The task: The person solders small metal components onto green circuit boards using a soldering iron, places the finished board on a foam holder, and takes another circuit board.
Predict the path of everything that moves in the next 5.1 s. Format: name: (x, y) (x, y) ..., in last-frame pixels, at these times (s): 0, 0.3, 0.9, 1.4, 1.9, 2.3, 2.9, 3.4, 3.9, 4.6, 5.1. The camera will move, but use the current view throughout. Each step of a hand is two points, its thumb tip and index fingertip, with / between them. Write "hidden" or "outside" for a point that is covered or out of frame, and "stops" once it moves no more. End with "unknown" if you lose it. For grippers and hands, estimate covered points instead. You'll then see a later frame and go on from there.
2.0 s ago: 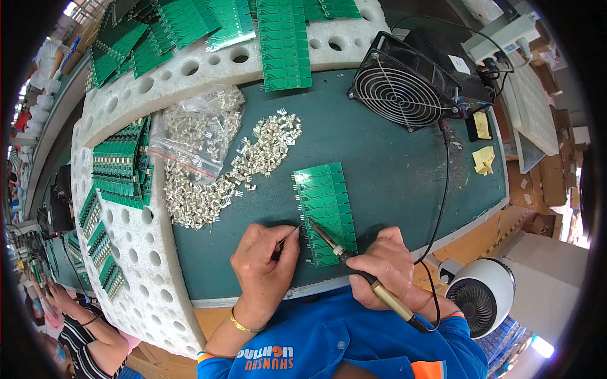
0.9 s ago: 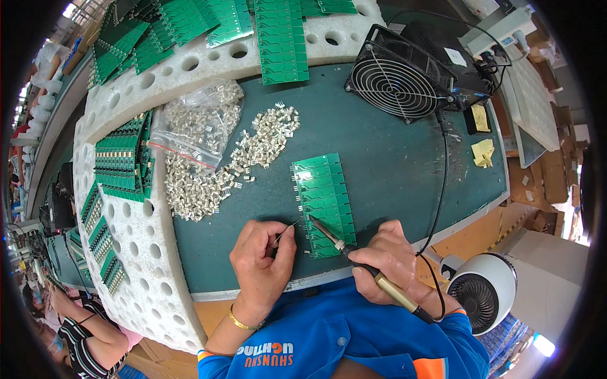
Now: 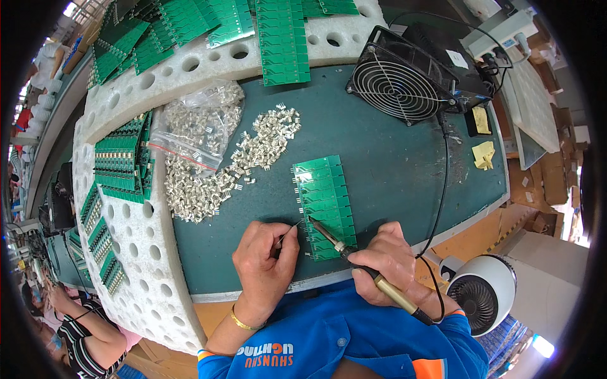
soldering iron with gold handle: (372, 272) (372, 272) (372, 274) (371, 272) (371, 276) (367, 284) (366, 285) (366, 285) (375, 283) stops
left hand: (292, 229)/(288, 233) (292, 230)/(289, 233) (294, 231)/(291, 234) (295, 229)/(291, 231) (296, 233)/(293, 235) (296, 235)/(293, 235) (296, 234)/(293, 234) (297, 232)/(293, 233) (291, 233)/(287, 236) stops
right hand: (351, 268)/(353, 257) (352, 267)/(354, 256) (353, 268)/(354, 258) (353, 267)/(353, 257) (353, 272)/(354, 261) (346, 280)/(349, 265) (347, 280)/(349, 267) (347, 280)/(349, 267) (354, 279)/(356, 266) stops

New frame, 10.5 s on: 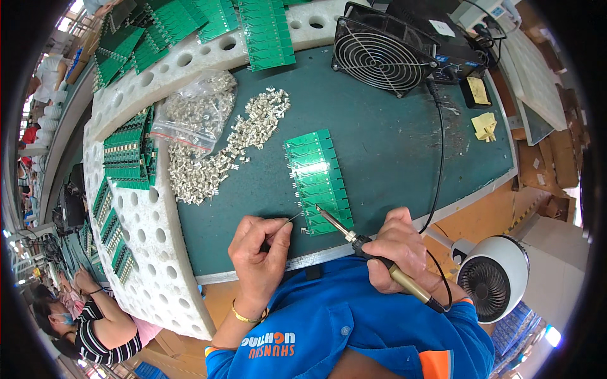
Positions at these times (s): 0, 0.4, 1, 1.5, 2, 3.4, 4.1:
soldering iron with gold handle: (383, 262) (377, 260) (374, 257) (374, 258) (372, 260) (363, 275) (362, 275)
left hand: (288, 226)/(285, 225) (292, 222)/(289, 221) (295, 221)/(292, 221) (296, 221)/(294, 221) stops
right hand: (363, 259)/(365, 246) (359, 255)/(360, 247) (355, 253)/(356, 245) (356, 253)/(354, 246) (355, 254)/(353, 247) (343, 269)/(346, 255) (344, 266)/(345, 256)

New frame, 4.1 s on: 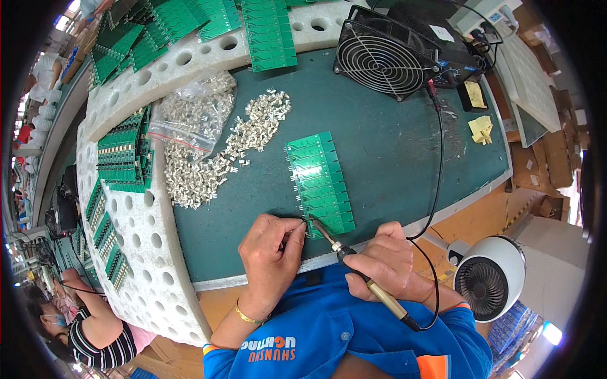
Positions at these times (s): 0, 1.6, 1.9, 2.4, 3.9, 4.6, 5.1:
soldering iron with gold handle: (365, 278) (375, 267) (372, 266) (382, 279) stops
thin solder wire: (300, 225) (270, 233) (278, 233) (280, 235) (301, 238) stops
left hand: (300, 226)/(298, 225) (273, 231)/(265, 236) (286, 230)/(282, 227) (273, 241)/(269, 239) (295, 239)/(293, 237) (299, 239)/(296, 237) (301, 240)/(299, 238)
right hand: (346, 269)/(348, 259) (354, 263)/(357, 251) (349, 267)/(353, 252) (363, 274)/(365, 266) (362, 269)/(363, 263) stops

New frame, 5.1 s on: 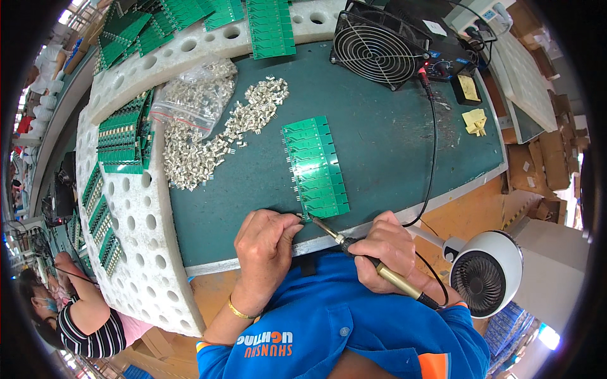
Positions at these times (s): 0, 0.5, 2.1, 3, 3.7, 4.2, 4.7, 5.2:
soldering iron with gold handle: (374, 262) (370, 269) (364, 280) (365, 277) (370, 278) (367, 275) (365, 276) (371, 279)
right hand: (357, 253)/(355, 248) (352, 261)/(352, 253) (346, 268)/(346, 261) (348, 268)/(349, 260) (354, 267)/(353, 261) (349, 267)/(349, 258) (349, 267)/(348, 259) (354, 265)/(353, 260)

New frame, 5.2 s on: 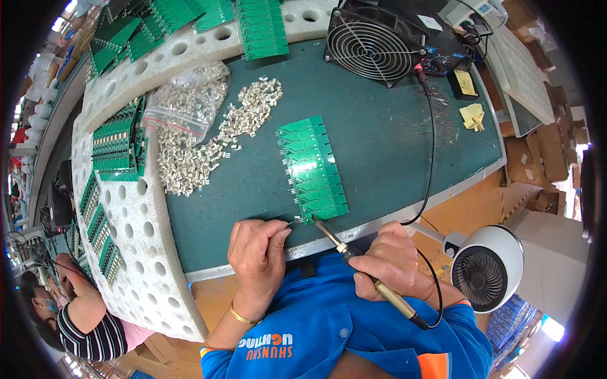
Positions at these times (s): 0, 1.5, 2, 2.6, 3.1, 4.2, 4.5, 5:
soldering iron with gold handle: (372, 279) (395, 259) (369, 273) (368, 274) (374, 274) (370, 277) (370, 275) (377, 276)
thin solder wire: (288, 225) (274, 230) (290, 235) (295, 231) (295, 232) (292, 237) stops
left hand: (284, 227)/(281, 225) (277, 224)/(273, 213) (305, 231)/(290, 203) (306, 229)/(295, 206) (303, 229)/(293, 207) stops
right hand: (355, 265)/(353, 260) (381, 247)/(381, 239) (351, 267)/(350, 257) (351, 265)/(348, 259) (357, 267)/(356, 259) (355, 268)/(353, 263) (351, 267)/(350, 260) (357, 268)/(355, 263)

